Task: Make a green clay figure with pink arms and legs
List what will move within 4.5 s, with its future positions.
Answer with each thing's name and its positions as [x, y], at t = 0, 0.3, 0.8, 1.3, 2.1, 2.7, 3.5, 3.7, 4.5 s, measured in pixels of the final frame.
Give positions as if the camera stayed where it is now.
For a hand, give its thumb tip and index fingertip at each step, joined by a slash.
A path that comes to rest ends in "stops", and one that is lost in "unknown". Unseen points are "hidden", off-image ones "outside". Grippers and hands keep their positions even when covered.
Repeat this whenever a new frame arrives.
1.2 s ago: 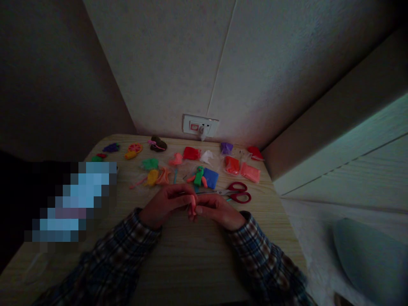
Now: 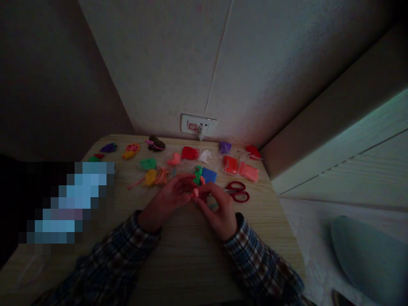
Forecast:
pink clay leg piece: [184, 203] [185, 199] [187, 193] [184, 190] [177, 182] [176, 183] [179, 183] stops
pink clay leg piece: [196, 194] [206, 182] [202, 184] [198, 188] [195, 193] [198, 191] stops
left hand: [191, 197]/[196, 178] [197, 195]/[196, 191] [192, 190]/[190, 190] [188, 186]/[186, 188] [181, 179]/[181, 178] [180, 179]/[177, 184] [182, 179]/[180, 188] [184, 179]/[181, 187] [183, 179]/[181, 192]
right hand: [191, 196]/[192, 199] [201, 187]/[199, 189] [197, 190]/[198, 193] [194, 194]/[193, 195] [191, 198]/[193, 200] [197, 191]/[193, 197] [200, 186]/[193, 196] [202, 186]/[191, 192] [199, 190]/[197, 194]

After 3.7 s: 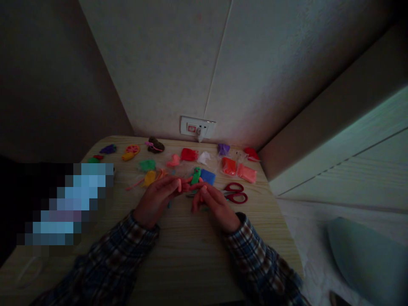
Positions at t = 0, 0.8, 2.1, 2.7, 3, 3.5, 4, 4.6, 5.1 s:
left hand: [183, 181]/[181, 189] [182, 180]/[180, 193] [185, 186]/[182, 184] [185, 183]/[188, 181] [188, 187]/[188, 185] [185, 186]/[186, 185] [186, 188]/[181, 189] [186, 186]/[183, 190] [187, 187]/[181, 185]
right hand: [200, 187]/[190, 193] [198, 191]/[196, 195] [199, 190]/[193, 196] [202, 187]/[195, 187] [201, 190]/[195, 189] [202, 189]/[195, 191] [200, 194]/[203, 194] [202, 190]/[199, 191] [201, 190]/[194, 190]

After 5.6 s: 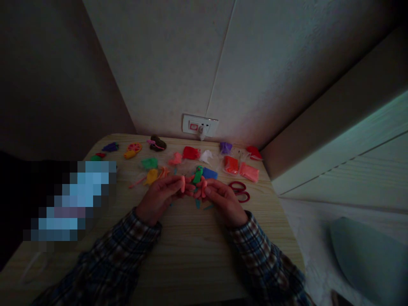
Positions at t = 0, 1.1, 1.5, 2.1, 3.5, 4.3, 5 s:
green clay figure with pink arms: [198, 175] [198, 175] [198, 175] [198, 175] [194, 181] [187, 195] [193, 181]
pink clay leg piece: [183, 184] [185, 185] [184, 180] [184, 180] [191, 187] [182, 180] [176, 182]
pink clay leg piece: [203, 190] [206, 183] [195, 197] [176, 211] stops
left hand: [188, 183]/[185, 189] [188, 182]/[189, 185] [188, 180]/[185, 182] [188, 180]/[186, 182] [194, 190]/[193, 190] [186, 179]/[185, 183] [178, 179]/[179, 179]
right hand: [204, 188]/[198, 187] [203, 186]/[204, 185] [195, 197]/[194, 187] [201, 186]/[204, 180] [202, 182]/[208, 164] [185, 208]/[191, 193] [202, 186]/[199, 181]

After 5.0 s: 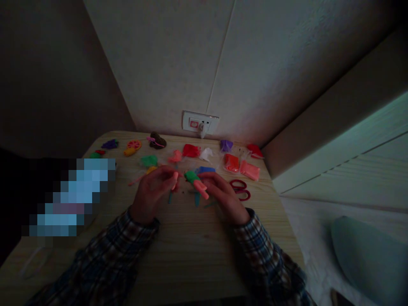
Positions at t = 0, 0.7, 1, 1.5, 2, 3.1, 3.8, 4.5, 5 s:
green clay figure with pink arms: [193, 178] [203, 168] [216, 161] [220, 163] [215, 166] [194, 184] [209, 176] [205, 177] [209, 175]
pink clay leg piece: [175, 179] [198, 189] [196, 189] [196, 207] [194, 205] [184, 179] [187, 182] [193, 190] [192, 189]
left hand: [178, 176]/[179, 176] [195, 203]/[198, 207] [194, 200]/[195, 205] [201, 209]/[199, 210] [202, 213]/[195, 214] [186, 180]/[188, 183] [189, 184]/[188, 181] [197, 194]/[194, 194] [196, 191]/[197, 193]
right hand: [202, 183]/[199, 178] [206, 181]/[210, 169] [219, 172]/[221, 165] [229, 168]/[221, 162] [222, 170]/[216, 171] [205, 179]/[197, 184] [213, 175]/[211, 174] [209, 177]/[207, 176] [213, 175]/[211, 176]

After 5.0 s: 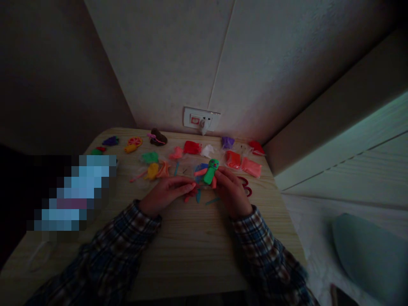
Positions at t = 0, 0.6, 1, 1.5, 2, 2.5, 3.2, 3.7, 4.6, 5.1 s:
green clay figure with pink arms: [210, 172] [211, 173] [210, 173] [211, 173] [211, 173] [208, 175] [205, 176] [204, 177] [202, 179] [182, 164]
pink clay leg piece: [193, 185] [191, 189] [189, 189] [189, 189] [190, 187] [193, 193] [193, 194] [193, 194] [193, 196] [180, 186]
left hand: [197, 187]/[198, 190] [195, 191]/[197, 188] [197, 192]/[191, 192] [196, 189]/[190, 193] [196, 185]/[196, 191] [199, 195]/[198, 192] [199, 193]/[196, 197] [199, 192]/[196, 196] [198, 187]/[197, 186] [186, 174]/[184, 174]
right hand: [214, 171]/[212, 172] [214, 172]/[212, 173] [214, 172]/[212, 173] [214, 172]/[213, 172] [214, 173]/[213, 172] [211, 174]/[210, 173] [208, 177]/[208, 175] [207, 178]/[206, 175] [204, 179]/[205, 176] [198, 189]/[192, 185]

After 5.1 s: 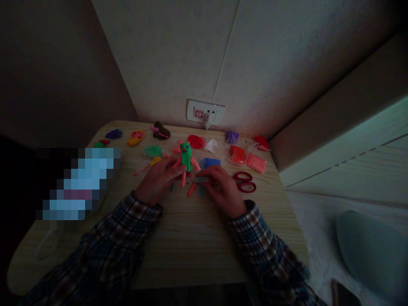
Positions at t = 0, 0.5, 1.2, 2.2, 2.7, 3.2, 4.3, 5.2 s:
green clay figure with pink arms: [186, 157] [183, 155] [187, 163] [189, 164] [189, 165] [189, 165] [194, 195] [193, 196]
pink clay leg piece: [184, 179] [183, 177] [191, 184] [191, 187] [191, 187] [190, 187] [187, 214] [188, 213]
pink clay leg piece: [192, 190] [192, 188] [198, 180] [199, 184] [201, 185] [201, 184] [200, 232] [199, 230]
left hand: [190, 167]/[188, 167] [188, 164]/[190, 163] [195, 171]/[199, 169] [196, 175]/[187, 178] unknown
right hand: [202, 183]/[195, 179] [191, 188]/[190, 188] [198, 179]/[201, 186] [195, 181]/[200, 186] [195, 180]/[199, 185] [201, 176]/[199, 183] [189, 199]/[192, 192] [189, 200]/[195, 195]

